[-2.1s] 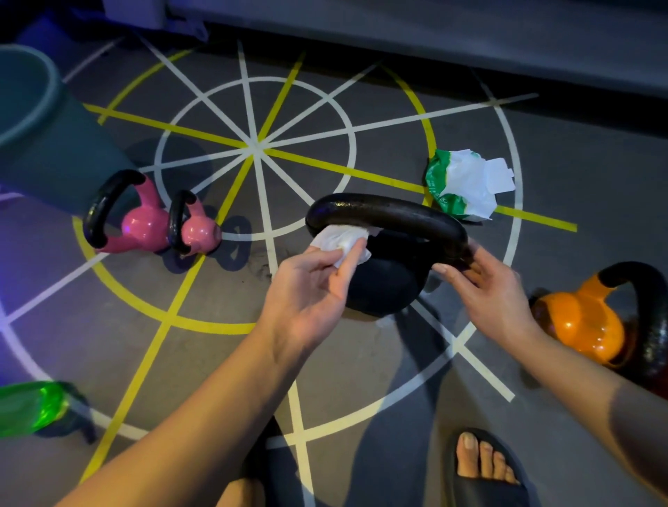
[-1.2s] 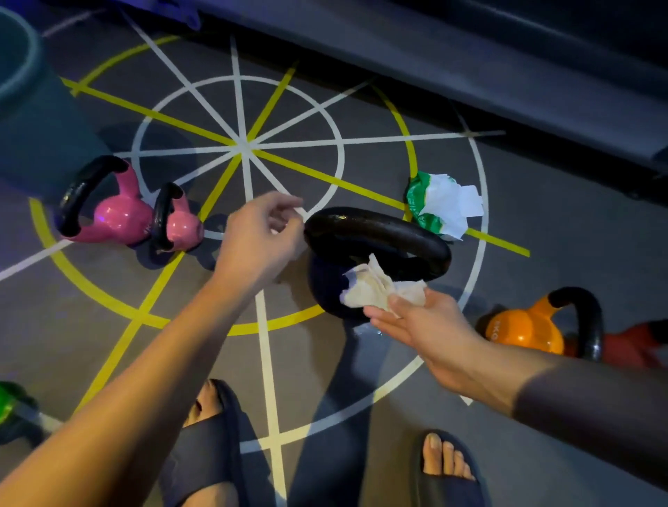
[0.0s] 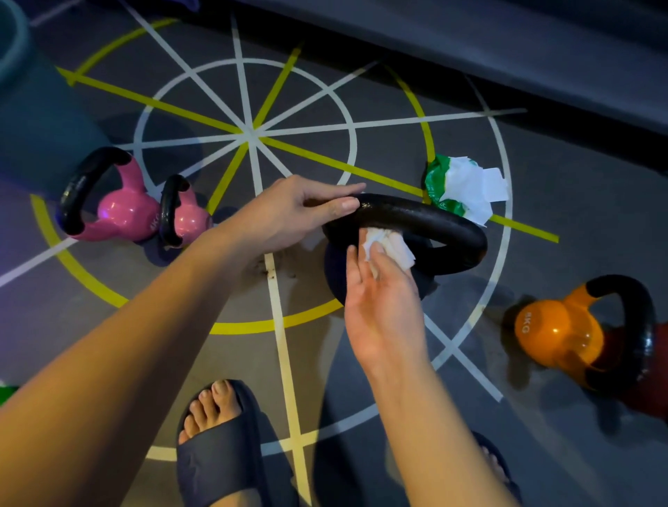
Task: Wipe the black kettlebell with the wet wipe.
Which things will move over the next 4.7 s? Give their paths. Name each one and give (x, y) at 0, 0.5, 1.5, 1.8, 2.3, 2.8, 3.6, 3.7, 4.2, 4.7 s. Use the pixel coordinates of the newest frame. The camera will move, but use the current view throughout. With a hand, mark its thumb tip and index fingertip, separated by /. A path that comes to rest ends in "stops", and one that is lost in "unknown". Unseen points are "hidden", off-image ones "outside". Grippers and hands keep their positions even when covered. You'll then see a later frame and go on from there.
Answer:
white wet wipe: (388, 248) (367, 239) (371, 243) (362, 242) (366, 239) (356, 242) stops
right hand: (367, 250)/(372, 227) (353, 239)/(344, 230) (360, 242)/(351, 249) (356, 251)/(342, 264) (358, 246)/(346, 250) (355, 264)/(336, 268) (356, 267)/(339, 266) (361, 267)/(350, 255) (350, 257)/(339, 250) (358, 253)/(341, 255)

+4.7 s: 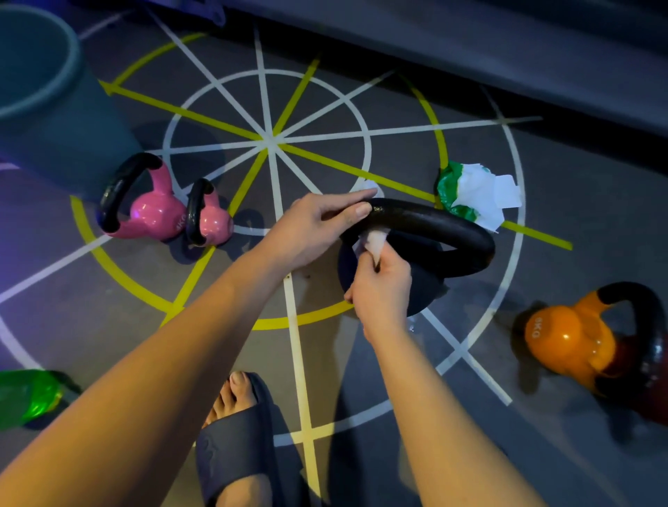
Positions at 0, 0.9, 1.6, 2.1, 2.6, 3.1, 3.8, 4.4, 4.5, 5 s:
white wet wipe: (373, 240) (372, 238) (362, 250) (485, 279) (552, 252) (486, 283) (459, 269) (457, 262) stops
black kettlebell: (411, 253) (411, 255) (413, 247) (410, 261) (409, 266) stops
left hand: (365, 204)/(374, 188) (366, 206)/(376, 192) (365, 206)/(374, 192) (421, 215)/(421, 194) (497, 189)/(475, 180) (480, 196)/(456, 200) (493, 195)/(461, 197) (490, 194)/(448, 201) (490, 193)/(447, 201) (490, 194)/(443, 205)
right hand: (370, 254)/(354, 256) (372, 252)/(357, 247) (362, 260)/(356, 234) (510, 277)/(501, 271) (555, 252)/(557, 255) (488, 299)/(470, 298) (435, 275)/(449, 251) (435, 263)/(448, 227) (433, 269)/(449, 227) (434, 256)/(452, 246)

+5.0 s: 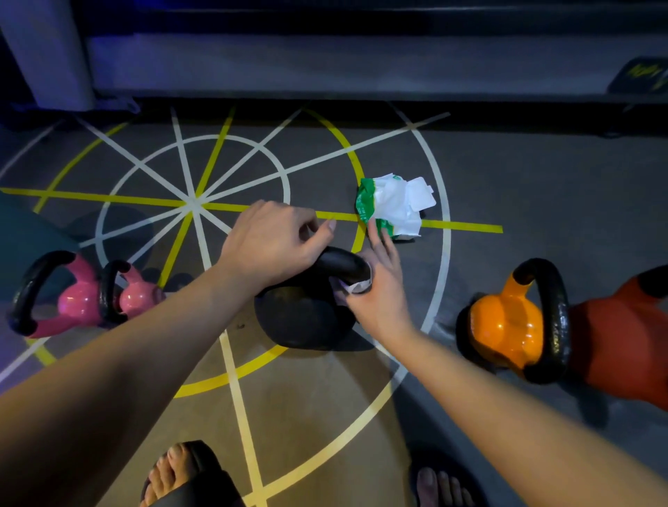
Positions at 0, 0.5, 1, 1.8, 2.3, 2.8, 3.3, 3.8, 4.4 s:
white wet wipe: (355, 284) (352, 282) (343, 295) (342, 292) (344, 298) (368, 283) (356, 263) (349, 261) (345, 259)
left hand: (334, 218)/(312, 235) (332, 216)/(314, 230) (330, 216)/(312, 231) (330, 215)/(310, 235) (331, 213)/(309, 236) (328, 213)/(308, 236) (329, 213)/(312, 230) (323, 212)/(312, 222) (317, 214)/(315, 221)
right hand: (331, 282)/(347, 267) (333, 280)/(345, 239) (337, 287)/(346, 238) (351, 284)/(369, 240) (358, 262)/(356, 232) (369, 253)/(356, 235) (352, 275)/(353, 250) (320, 282)/(345, 261) (330, 284)/(344, 262)

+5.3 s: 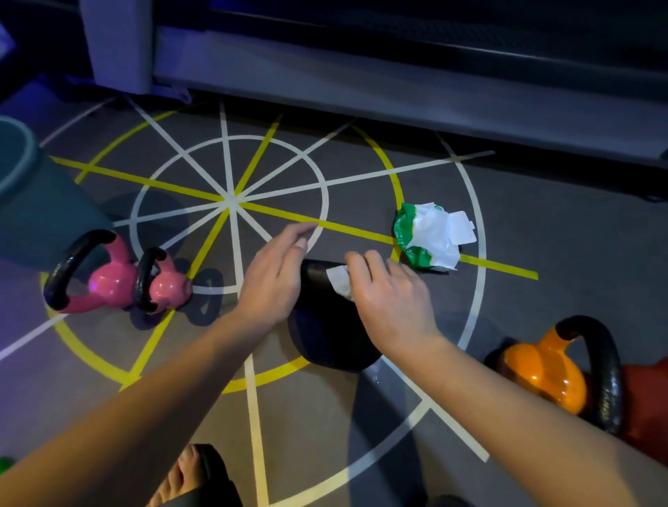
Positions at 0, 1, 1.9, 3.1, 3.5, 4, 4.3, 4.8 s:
white wet wipe: (341, 280) (358, 281) (383, 290) (364, 281) (322, 271) (328, 273) (287, 269) (281, 278)
left hand: (298, 242)/(318, 227) (326, 301)/(334, 279) (361, 312)/(374, 234) (335, 267)/(344, 268) (298, 289)/(300, 266) (299, 285)/(309, 263) (312, 281)/(292, 267) (314, 290)/(284, 240)
right hand: (372, 276)/(362, 265) (343, 307)/(368, 212) (380, 317)/(404, 244) (394, 313)/(405, 272) (385, 309)/(397, 267) (386, 306)/(393, 270) (386, 305)/(394, 271) (377, 301)/(397, 252)

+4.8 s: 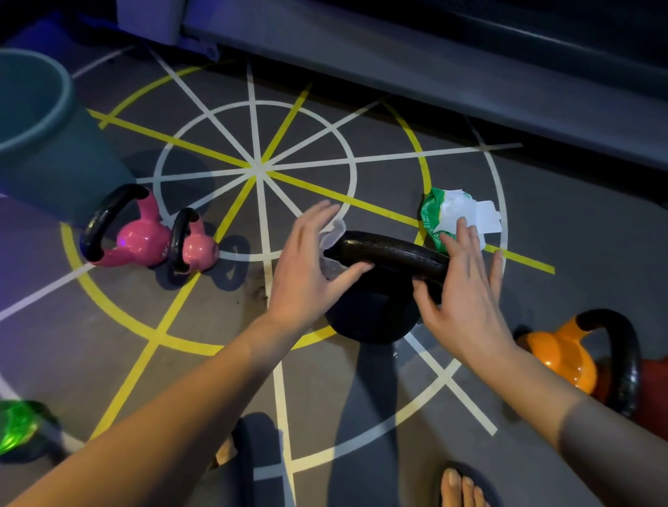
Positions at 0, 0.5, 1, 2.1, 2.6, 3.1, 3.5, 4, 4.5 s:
white wet wipe: (332, 249) (320, 267) hidden hidden hidden (402, 183) (444, 216) (484, 236) (584, 273)
black kettlebell: (378, 287) (373, 286) (375, 286) (424, 289) (405, 263) (416, 267) (419, 274) (439, 283) (508, 315)
left hand: (364, 263)/(337, 212) (353, 269)/(334, 244) (350, 259)/(333, 239) (434, 249)/(438, 224) (406, 226)/(405, 204) (400, 171)/(412, 165) (450, 191)/(432, 212) (495, 207)/(470, 225) (607, 247)/(572, 261)
right hand: (421, 279)/(445, 233) (418, 277)/(429, 241) (396, 278)/(411, 269) (469, 312)/(481, 301) (435, 259)/(452, 258) (419, 242)/(437, 239) (419, 255)/(435, 251) (463, 280)/(471, 280) (539, 316)/(549, 320)

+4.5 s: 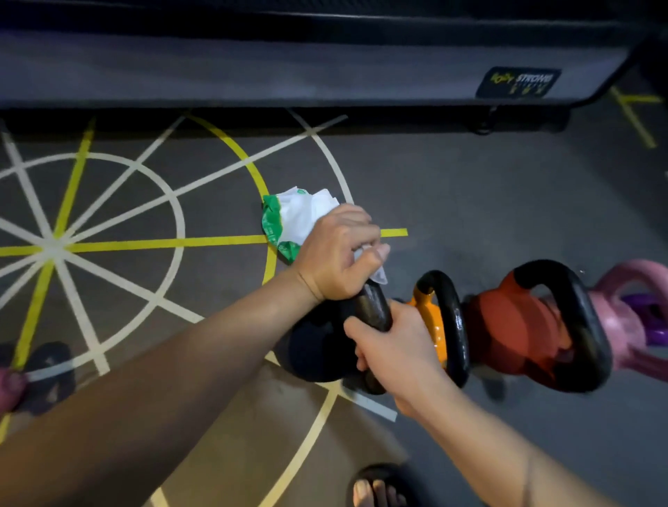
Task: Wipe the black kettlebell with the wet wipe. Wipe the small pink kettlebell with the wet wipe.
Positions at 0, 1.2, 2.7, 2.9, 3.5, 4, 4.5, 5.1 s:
white wet wipe: (374, 266) (318, 231) (14, 338) (61, 328) (84, 274) hidden hidden hidden
black kettlebell: (332, 329) (311, 316) (325, 322) stops
small pink kettlebell: (8, 389) (8, 389) (8, 389) outside (45, 372) hidden hidden hidden
left hand: (380, 235)/(364, 254) (339, 237)/(316, 218) outside outside (5, 334)/(11, 368) unknown
right hand: (351, 325)/(357, 327) (319, 306)/(333, 247) (40, 319)/(27, 320) (82, 310)/(73, 318) (91, 247)/(97, 267) unknown

